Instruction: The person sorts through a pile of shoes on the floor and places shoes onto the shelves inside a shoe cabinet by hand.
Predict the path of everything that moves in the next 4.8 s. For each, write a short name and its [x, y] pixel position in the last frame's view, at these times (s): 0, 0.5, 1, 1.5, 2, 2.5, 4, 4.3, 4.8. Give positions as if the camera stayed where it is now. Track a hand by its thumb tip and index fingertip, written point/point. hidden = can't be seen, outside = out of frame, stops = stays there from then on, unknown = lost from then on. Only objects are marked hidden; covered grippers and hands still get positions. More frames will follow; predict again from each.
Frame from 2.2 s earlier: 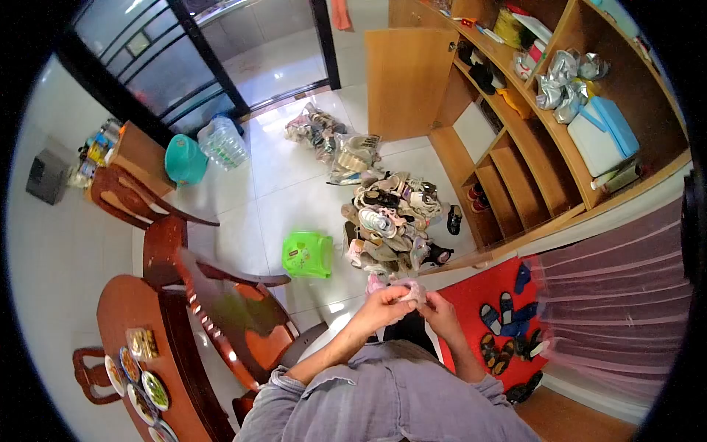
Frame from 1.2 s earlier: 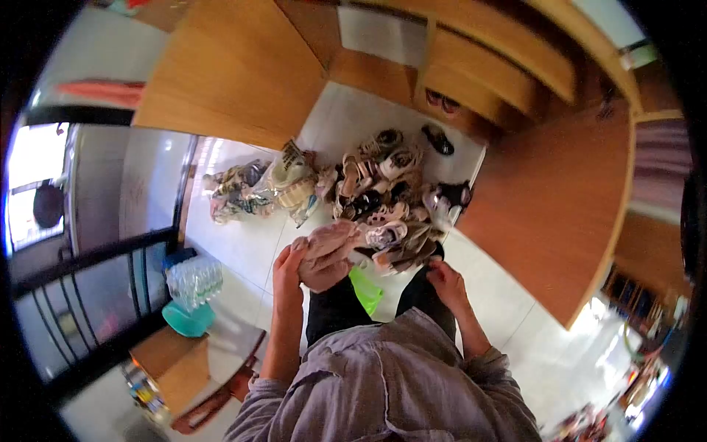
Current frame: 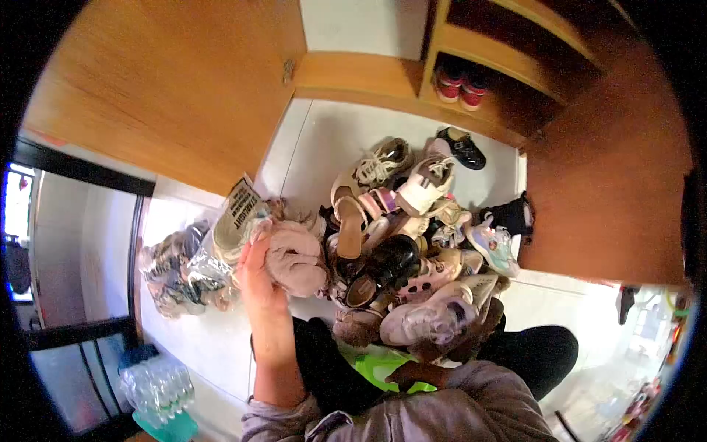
pink cloth: [294, 259] [213, 344] [229, 345] hidden hidden hidden hidden hidden hidden
wooden cabinet door: [608, 188] [608, 188] [648, 189] [627, 204] [630, 186] stops
white and lilac iridescent sneaker: [425, 322] [425, 335] [430, 319] [430, 319] [408, 276] [308, 258] [294, 255] stops
white sneaker with dark stripes: [425, 185] [425, 185] [425, 185] [425, 185] [425, 185] [425, 185] [446, 187] [449, 185] [454, 193]
left hand: [262, 238]/[266, 225] [129, 343]/[132, 329] [197, 337]/[198, 332] [357, 340]/[359, 318] [434, 329]/[433, 282] [341, 290]/[331, 261] [406, 166]/[391, 150] [403, 175]/[392, 164] [396, 161]/[373, 157]
right hand: [399, 394]/[390, 376] [464, 394]/[474, 366] [655, 265]/[670, 269] [653, 266]/[656, 264] [636, 328]/[648, 321] [563, 264]/[565, 252] [445, 196]/[457, 198] [444, 202]/[453, 209] [454, 208]/[464, 214]

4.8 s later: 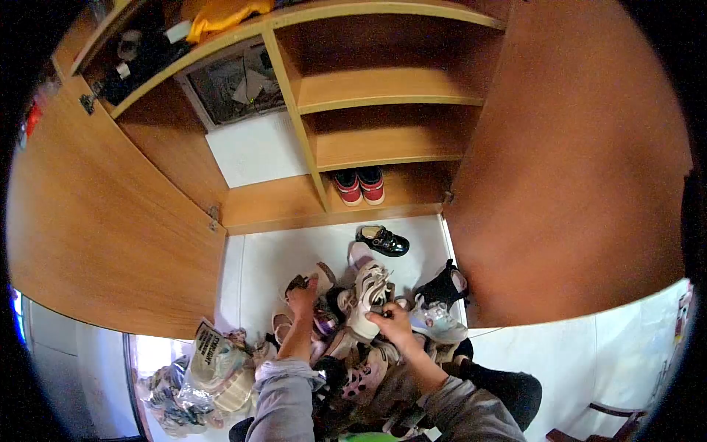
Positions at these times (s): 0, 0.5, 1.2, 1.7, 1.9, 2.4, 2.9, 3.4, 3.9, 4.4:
white sneaker with dark stripes: [309, 285] [323, 271] [400, 204] [397, 191] [396, 185] [395, 185] [395, 185] [396, 184] [395, 177] [398, 178]
white sneaker with dark stripes: [368, 301] [402, 275] [428, 204] [419, 191] [416, 185] [418, 183] [421, 184] [419, 182] [416, 176] [413, 177]
left hand: [320, 281]/[302, 281] [324, 327]/[320, 317] [396, 230]/[397, 224] [395, 206]/[397, 201] [394, 194]/[395, 183] [388, 233]/[389, 218] [364, 294]/[365, 274] [400, 219]/[400, 210] [401, 202]/[402, 194] [398, 186]/[396, 175]
right hand: [369, 316]/[383, 315] [397, 326]/[412, 326] [423, 228]/[431, 223] [419, 207]/[426, 198] [418, 193]/[425, 182] [420, 197]/[427, 180] [408, 224]/[433, 209] [400, 198]/[419, 191] [408, 188]/[416, 178] [418, 184]/[420, 169]

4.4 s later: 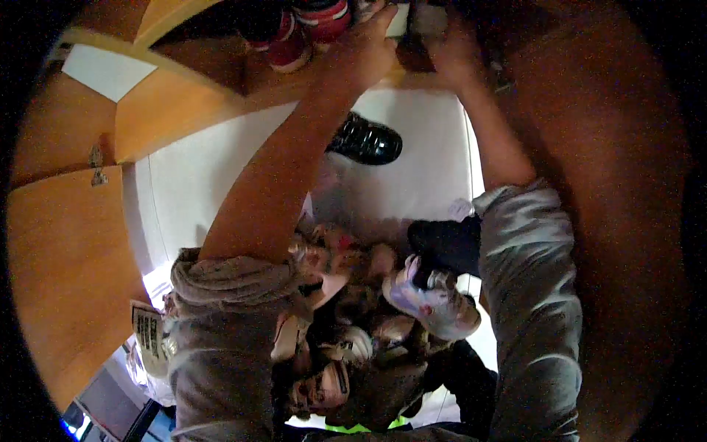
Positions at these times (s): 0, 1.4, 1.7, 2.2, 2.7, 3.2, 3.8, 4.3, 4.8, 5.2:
white sneaker with dark stripes: [429, 20] [450, 18] stops
beige pointed flat shoe: hidden [355, 428] [355, 428] [346, 440] [285, 438] [281, 438] outside outside [211, 130] [214, 50]
beige pointed flat shoe: hidden [380, 419] [384, 419] [379, 407] [349, 434] [353, 431] outside outside [320, 97] [310, 36]
left hand: [387, 34]/[383, 11] [342, 424]/[327, 405] [340, 421]/[326, 400] [320, 426]/[311, 414] [263, 425]/[267, 411] [273, 427]/[293, 415] outside outside [248, 216]/[223, 163] [234, 77]/[214, 50]
right hand: [435, 36]/[444, 8] [465, 440]/[475, 425] [367, 427]/[388, 415] [372, 414]/[382, 402] [366, 436]/[378, 423] [354, 434]/[369, 420] outside outside/[416, 418] [354, 191]/[374, 130] [313, 61]/[330, 20]

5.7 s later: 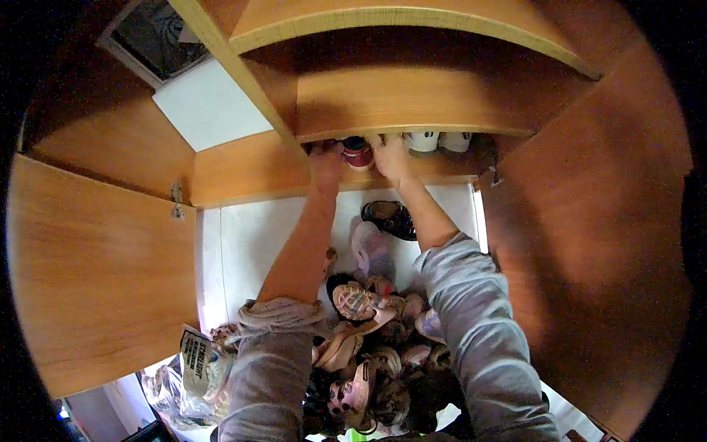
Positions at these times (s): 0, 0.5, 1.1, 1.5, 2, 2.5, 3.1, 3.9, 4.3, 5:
beige pointed flat shoe: [379, 145] [371, 132] stops
pink clog with holes: [353, 396] [353, 396] [320, 420] [341, 433] stops
cream chunky sneaker with grey sole: hidden hidden [385, 378] [385, 378] [390, 390] [371, 377] [323, 355] [296, 377] [257, 392] [320, 373]
white sneaker with grey sole: hidden hidden [435, 404] [426, 414] [425, 401] [428, 401] [383, 389] [468, 375] [465, 374] [393, 373]
shoe with herringbone sole: hidden hidden hidden hidden hidden hidden hidden outside outside [425, 416]
left hand: [342, 143]/[333, 132] [365, 273]/[364, 256] [333, 434]/[305, 422] [324, 436]/[299, 433] [385, 437]/[393, 424] [366, 427]/[357, 416] [285, 422]/[289, 403] outside/[270, 421] outside [351, 428]/[335, 422]
right hand: [367, 134]/[374, 128] [374, 253]/[376, 235] [384, 415]/[411, 391] [434, 404]/[452, 392] [425, 411]/[444, 394] [433, 417]/[444, 398] [388, 416]/[414, 391] [450, 415]/[490, 395] [449, 415]/[491, 397] [420, 400]/[430, 389]

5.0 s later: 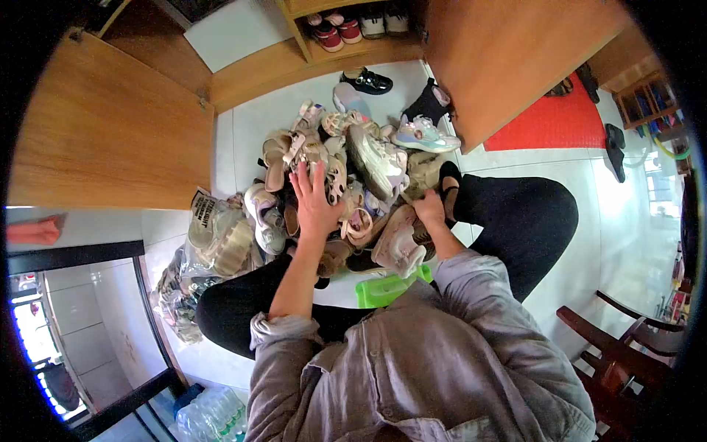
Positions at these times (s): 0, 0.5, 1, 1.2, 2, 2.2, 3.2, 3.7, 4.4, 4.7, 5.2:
pink clog with holes: [334, 182] [334, 182] [334, 182] [334, 182] hidden hidden hidden [347, 163] [370, 141] [378, 132] [394, 152]
pink high-top sneaker: [399, 242] [399, 242] [402, 235] [396, 216] [310, 162] [306, 168] [311, 155] [353, 138] [296, 142] stops
shoe with herringbone sole: [422, 227] [423, 214] [426, 212] [426, 206] [427, 170] [419, 163] [409, 143] hidden hidden hidden hidden
glossy black loafer: [297, 202] [297, 202] [297, 202] [297, 202] [297, 202] [297, 202] [297, 202] [297, 202] [317, 178] [359, 173] hidden
left hand: [341, 201]/[321, 161] [388, 222]/[395, 204] [413, 261]/[416, 240] [397, 232]/[389, 210] [293, 184]/[286, 175] [292, 189]/[289, 182] [298, 185]/[295, 181] [376, 174]/[352, 160] [325, 212]/[318, 208] [365, 203]/[354, 202] [321, 203]/[314, 198]
right hand: [410, 203]/[419, 196] [413, 238]/[426, 225] [422, 231]/[423, 227] [425, 226]/[429, 230] [443, 179]/[444, 168] [434, 164]/[437, 153] [406, 172]/[419, 171] [389, 133]/[402, 117] [354, 175]/[343, 152] [365, 159]/[349, 141] [321, 196]/[303, 187]

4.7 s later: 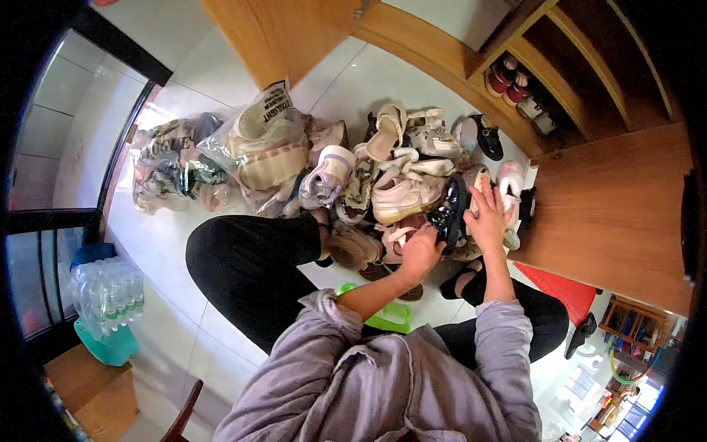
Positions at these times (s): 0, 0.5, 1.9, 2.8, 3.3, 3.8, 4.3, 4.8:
pink clog with holes: [477, 190] [476, 219] stops
cream sandal with tan sole: hidden hidden [358, 172] [358, 172] [388, 225] [366, 179] stops
black buckled ankle boot: hidden hidden [353, 193] [371, 211] [396, 257] [443, 273] [440, 252] [406, 232]
left hand: [443, 243]/[435, 235] [414, 213]/[411, 202] [437, 205]/[422, 181] [369, 208]/[365, 215] [388, 239]/[394, 234] [423, 244]/[433, 251] [419, 230]/[383, 212] [378, 219]/[387, 217]
right hand: [471, 212]/[474, 187] [421, 208]/[414, 186] [460, 162]/[460, 155] [420, 102]/[427, 101] [436, 162]/[433, 145] [471, 233]/[474, 218] [460, 260]/[463, 253] [398, 276]/[395, 270]

